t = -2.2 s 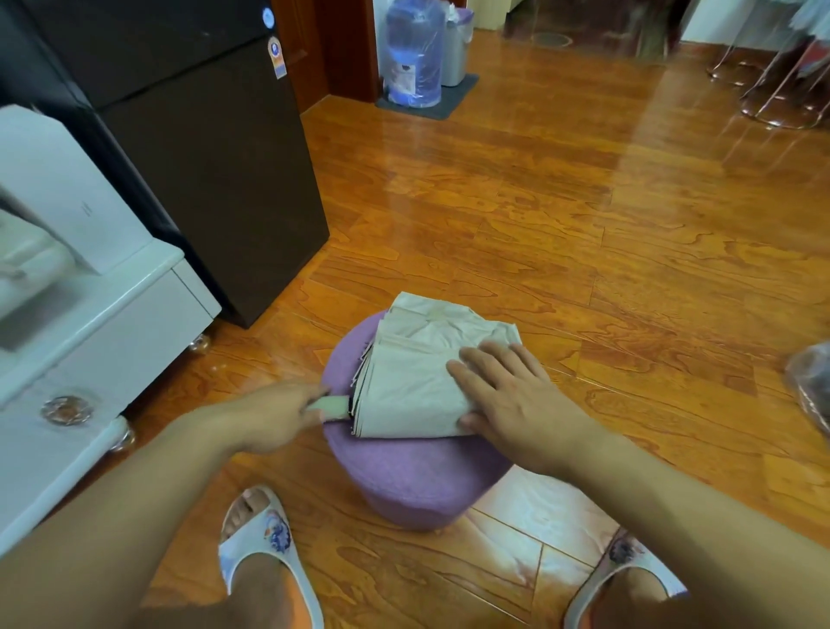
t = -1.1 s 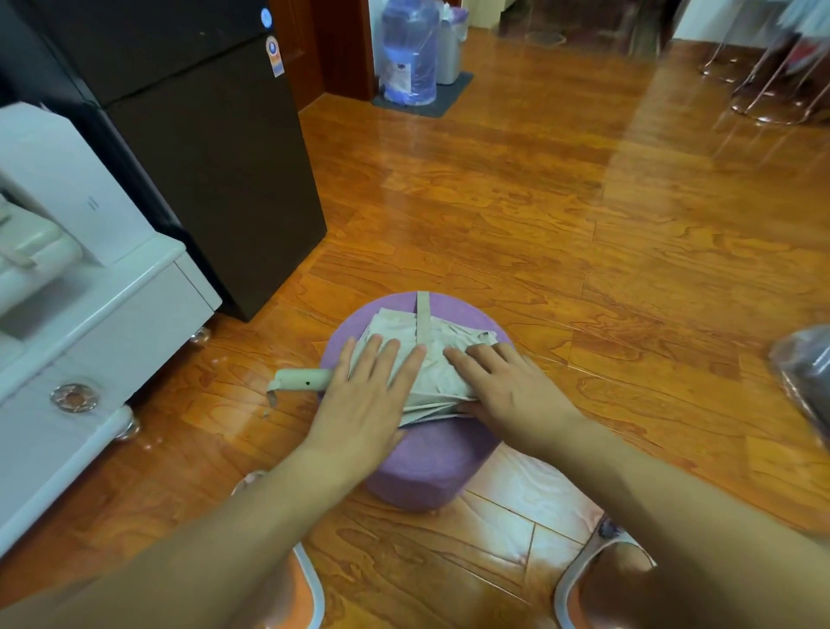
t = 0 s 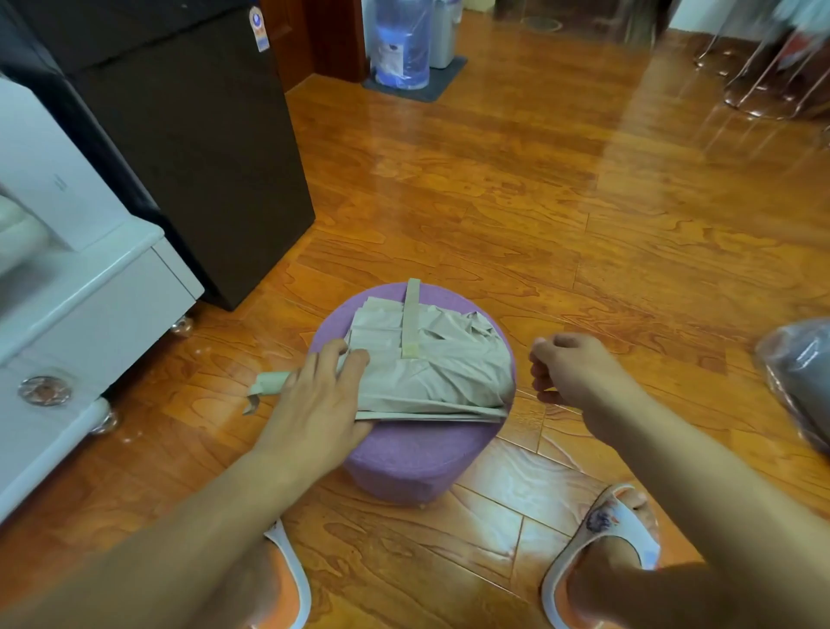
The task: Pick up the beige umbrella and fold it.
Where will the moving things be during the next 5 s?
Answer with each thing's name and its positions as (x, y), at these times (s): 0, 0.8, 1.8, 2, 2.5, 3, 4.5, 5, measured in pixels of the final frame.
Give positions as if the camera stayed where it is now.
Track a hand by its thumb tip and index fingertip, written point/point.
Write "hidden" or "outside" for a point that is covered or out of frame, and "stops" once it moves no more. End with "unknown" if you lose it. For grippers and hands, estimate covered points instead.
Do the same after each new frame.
beige folding umbrella: (418, 363) (425, 358) (422, 370) (418, 365) (421, 384) (419, 385) (424, 379) (424, 385)
left hand: (366, 426)/(361, 364) (403, 423)/(404, 337) (419, 376)/(412, 365) (404, 468)/(435, 460) (393, 397)/(387, 359) (385, 400)/(388, 399) (416, 483)/(411, 457) (361, 482)/(362, 481)
right hand: (533, 336)/(529, 357) (497, 369)/(508, 380) (497, 372)/(503, 355) (501, 367)/(506, 349) (491, 377)/(505, 369) (500, 401)/(492, 384) (496, 443)/(496, 441) (485, 442)/(501, 439)

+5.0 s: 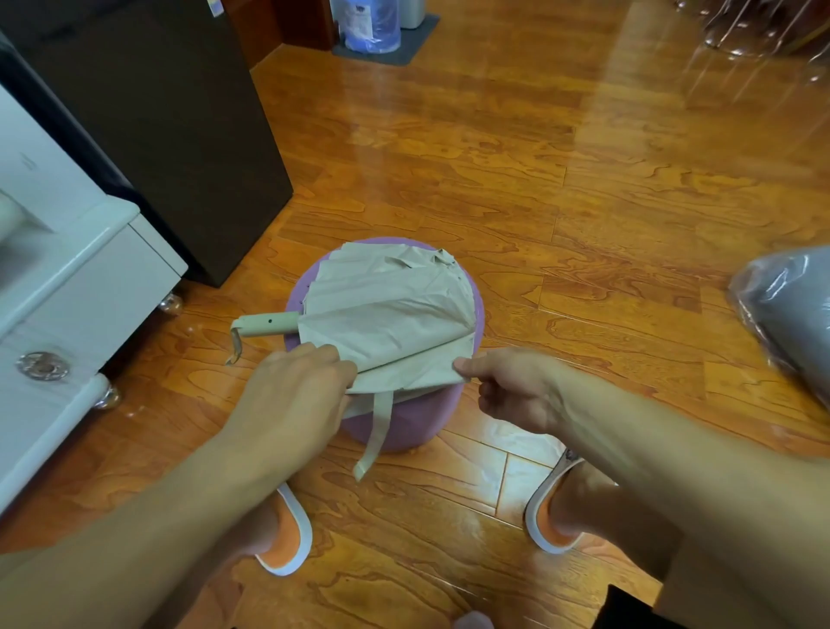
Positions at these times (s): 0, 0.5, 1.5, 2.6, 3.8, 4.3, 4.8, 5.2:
left hand: (335, 410)/(334, 405) (331, 415)/(338, 407) (387, 409)/(372, 374) (321, 456)/(345, 448) (374, 447)/(370, 372) (358, 429)/(373, 372) (339, 410)/(372, 359) (347, 423)/(383, 377)
right hand: (448, 368)/(462, 363) (461, 377)/(467, 371) (463, 380)/(465, 373) (454, 381)/(463, 376) (465, 374)/(482, 349) (460, 373)/(459, 354) (462, 368)/(471, 362) (487, 360)/(500, 362)

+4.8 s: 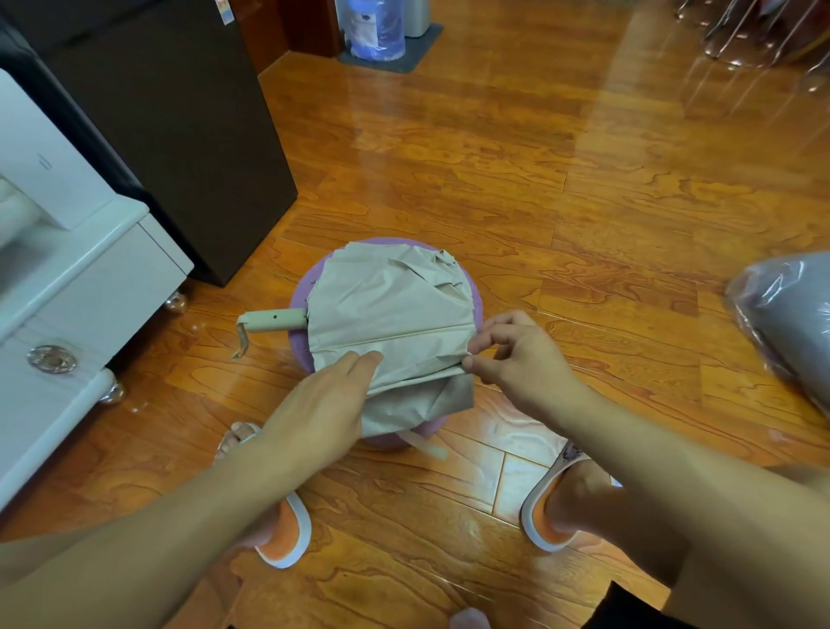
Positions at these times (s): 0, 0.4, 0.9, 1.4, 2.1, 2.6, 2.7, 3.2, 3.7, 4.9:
left hand: (340, 402)/(372, 353) (347, 415)/(382, 371) (343, 315)/(335, 305) (326, 257)/(326, 262) (307, 271)/(305, 276) (282, 246)/(273, 257) (292, 247)/(282, 259) (298, 261)/(285, 272) (303, 275)/(309, 304) (335, 365)/(325, 369)
right hand: (459, 362)/(468, 355) (483, 355)/(496, 357) (458, 298)/(457, 303) (457, 297)/(461, 302) (465, 310)/(473, 310) (476, 292)/(483, 281) (467, 296)/(474, 287) (463, 292)/(467, 294) (464, 300)/(458, 295) (449, 275)/(432, 267)

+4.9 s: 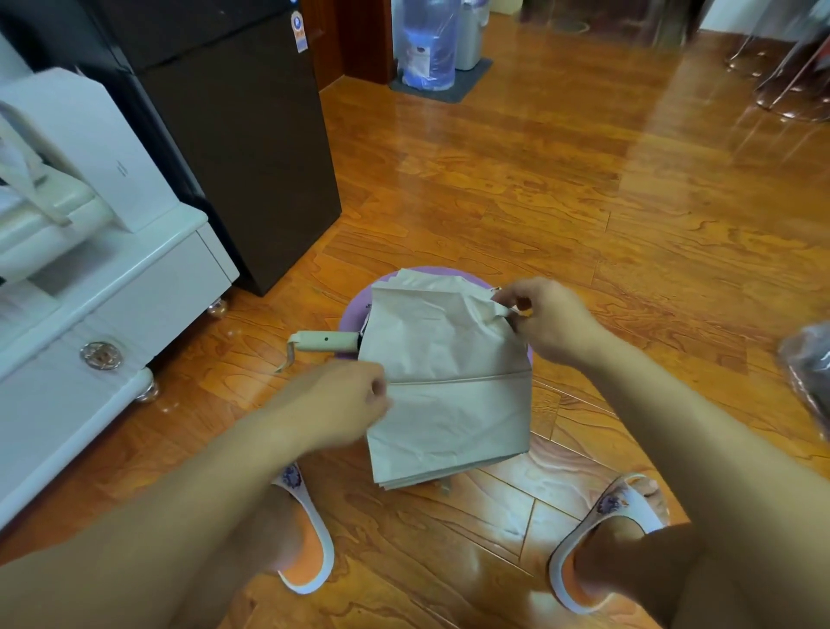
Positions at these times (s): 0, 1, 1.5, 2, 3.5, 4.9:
left hand: (390, 398)/(377, 400) (385, 291)/(390, 308) (391, 337)/(397, 335) (420, 446)/(419, 402) (401, 388)/(407, 384) (369, 257)/(379, 257)
right hand: (508, 315)/(491, 306) (516, 333)/(528, 316) (500, 364)/(498, 325) (519, 394)/(504, 396) (528, 366)/(527, 371) (528, 318)/(528, 319)

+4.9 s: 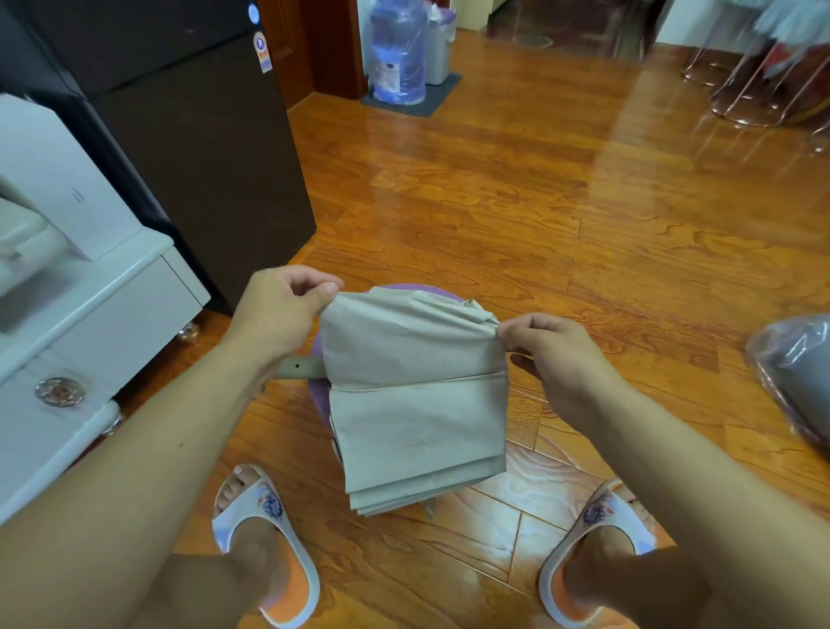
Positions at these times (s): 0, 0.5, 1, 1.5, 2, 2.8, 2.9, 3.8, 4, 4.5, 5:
left hand: (334, 282)/(345, 281) (342, 283)/(353, 279) (351, 292)/(361, 300) (349, 299)/(358, 306) (368, 349)/(375, 358) (408, 464)/(418, 441) (406, 405)/(413, 403) (340, 279)/(352, 280) (344, 274)/(355, 275) (340, 281)/(352, 282) (346, 296)/(356, 300)
right hand: (498, 336)/(497, 338) (483, 318)/(487, 292) (485, 321)/(491, 289) (491, 310)/(483, 296) (489, 359)/(484, 354) (466, 324)/(480, 326) (478, 324)/(481, 317) (496, 309)/(494, 294) (487, 316)/(488, 295) (487, 312)/(484, 297) (484, 329)/(481, 318)

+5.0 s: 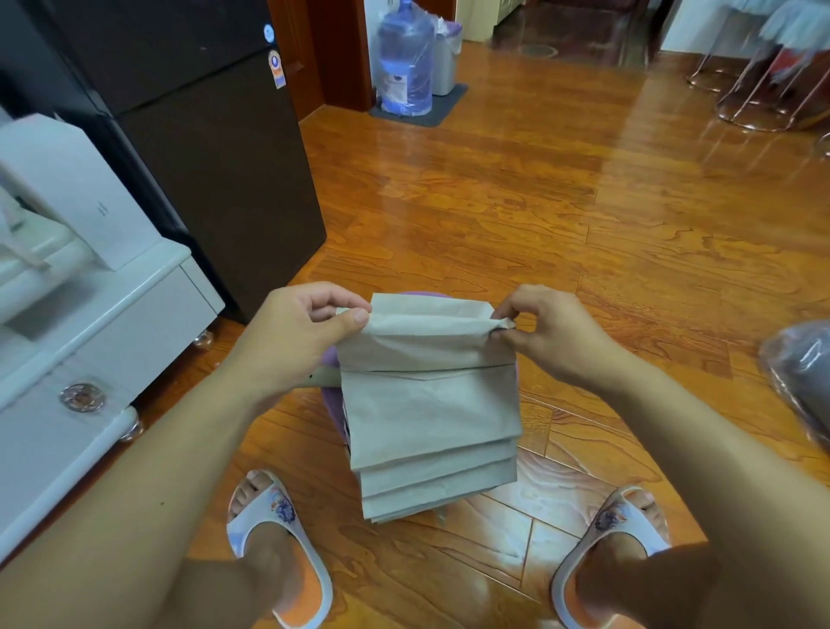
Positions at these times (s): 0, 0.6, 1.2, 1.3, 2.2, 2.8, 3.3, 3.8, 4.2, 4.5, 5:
left hand: (362, 304)/(372, 307) (393, 430)/(420, 420) (431, 453)/(440, 436) (427, 423)/(433, 416) (382, 324)/(395, 326) (374, 285)/(385, 288) (371, 272)/(369, 260) (424, 441)/(437, 375) (329, 403)/(337, 366) (329, 391)/(338, 369) (338, 378)/(344, 364)
right hand: (496, 335)/(493, 324) (514, 412)/(502, 413) (470, 315)/(474, 320) (478, 309)/(478, 309) (510, 316)/(494, 316) (485, 305)/(483, 307) (521, 278)/(534, 266) (452, 435)/(441, 360) (480, 474)/(457, 389) (476, 460)/(474, 387) (493, 504)/(494, 480)

